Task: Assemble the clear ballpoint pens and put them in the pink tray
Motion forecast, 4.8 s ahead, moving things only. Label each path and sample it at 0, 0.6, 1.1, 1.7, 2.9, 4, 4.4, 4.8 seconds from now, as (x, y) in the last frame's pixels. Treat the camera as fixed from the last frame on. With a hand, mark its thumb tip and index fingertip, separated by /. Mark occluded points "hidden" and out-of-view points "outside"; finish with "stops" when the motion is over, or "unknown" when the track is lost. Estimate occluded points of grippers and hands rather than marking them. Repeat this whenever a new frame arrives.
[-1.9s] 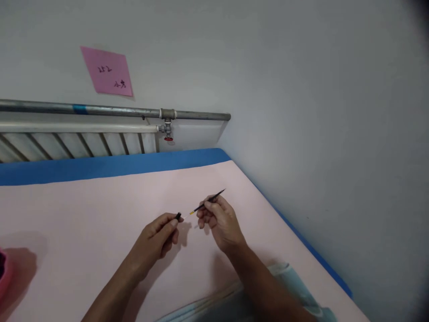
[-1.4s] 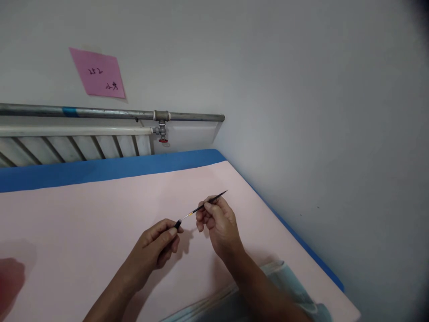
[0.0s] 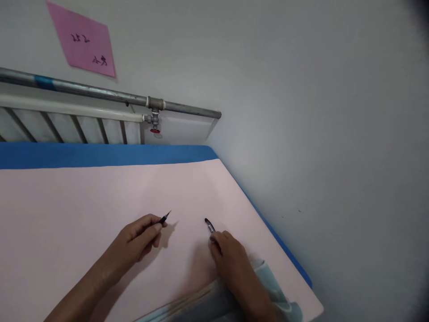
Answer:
clear pen barrel with black grip: (158, 224) (171, 236) (161, 223) (165, 233) stops
silver pen tip cone: hidden (200, 229) (179, 207) (178, 222) stops
left hand: (163, 223)/(164, 232) (176, 233)/(180, 240) (165, 220)/(169, 229) (170, 232)/(171, 243) (166, 229)/(166, 243) (167, 224)/(168, 238) stops
right hand: (214, 241)/(211, 246) (202, 229)/(201, 228) (181, 208)/(180, 208) (183, 220)/(179, 221) (176, 225)/(170, 224) (175, 222)/(168, 217) stops

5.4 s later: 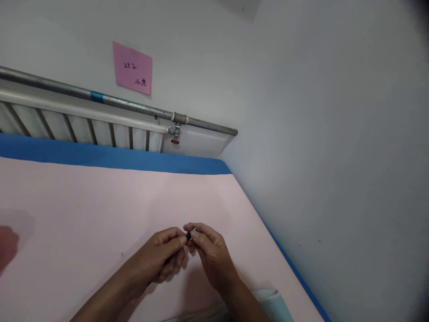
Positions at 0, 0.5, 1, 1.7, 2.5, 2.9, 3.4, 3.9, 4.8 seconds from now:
clear pen barrel with black grip: (186, 240) (185, 239) (172, 245) (171, 238) (171, 241) (171, 243) (170, 242) (152, 253) (189, 248)
clear pen cap with black clip: hidden hidden (221, 243) (221, 243) (221, 243) (221, 243) (221, 243) (220, 237) (202, 231)
left hand: (187, 232)/(187, 247) (190, 234)/(188, 248) (174, 218)/(178, 222) (163, 212)/(164, 218) (164, 212)/(165, 220) (164, 212)/(165, 220) (167, 213)/(173, 211) (168, 214)/(175, 216) (193, 243)/(200, 242)
right hand: (194, 231)/(186, 227) (193, 230)/(187, 231) (166, 258)/(166, 252) (172, 250)/(175, 252) (175, 249)/(176, 261) (174, 251)/(175, 259) (178, 243)/(175, 256) (223, 238)/(220, 236) (207, 227)/(209, 218)

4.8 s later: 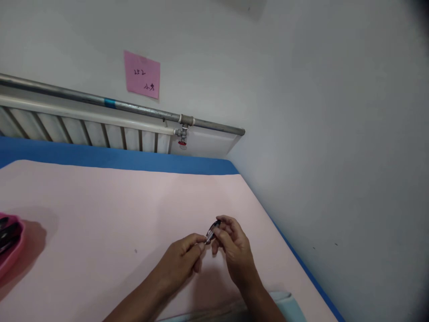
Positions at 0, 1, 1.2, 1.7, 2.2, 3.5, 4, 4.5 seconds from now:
clear pen barrel with black grip: (200, 247) (199, 243) (199, 243) (199, 243) (198, 243) (170, 220) (59, 245) outside
clear pen cap with black clip: (212, 230) (213, 230) (213, 229) (213, 229) (209, 232) (178, 217) hidden hidden
left hand: (203, 242)/(210, 242) (202, 237)/(207, 238) (202, 236)/(207, 238) (202, 236)/(207, 238) (202, 236)/(206, 244) (180, 217)/(184, 221) unknown
right hand: (217, 226)/(219, 218) (218, 226)/(220, 220) (218, 226)/(221, 219) (217, 226)/(220, 220) (213, 228)/(215, 223) (203, 233)/(201, 226) (204, 243)/(198, 238) (206, 253)/(201, 246)

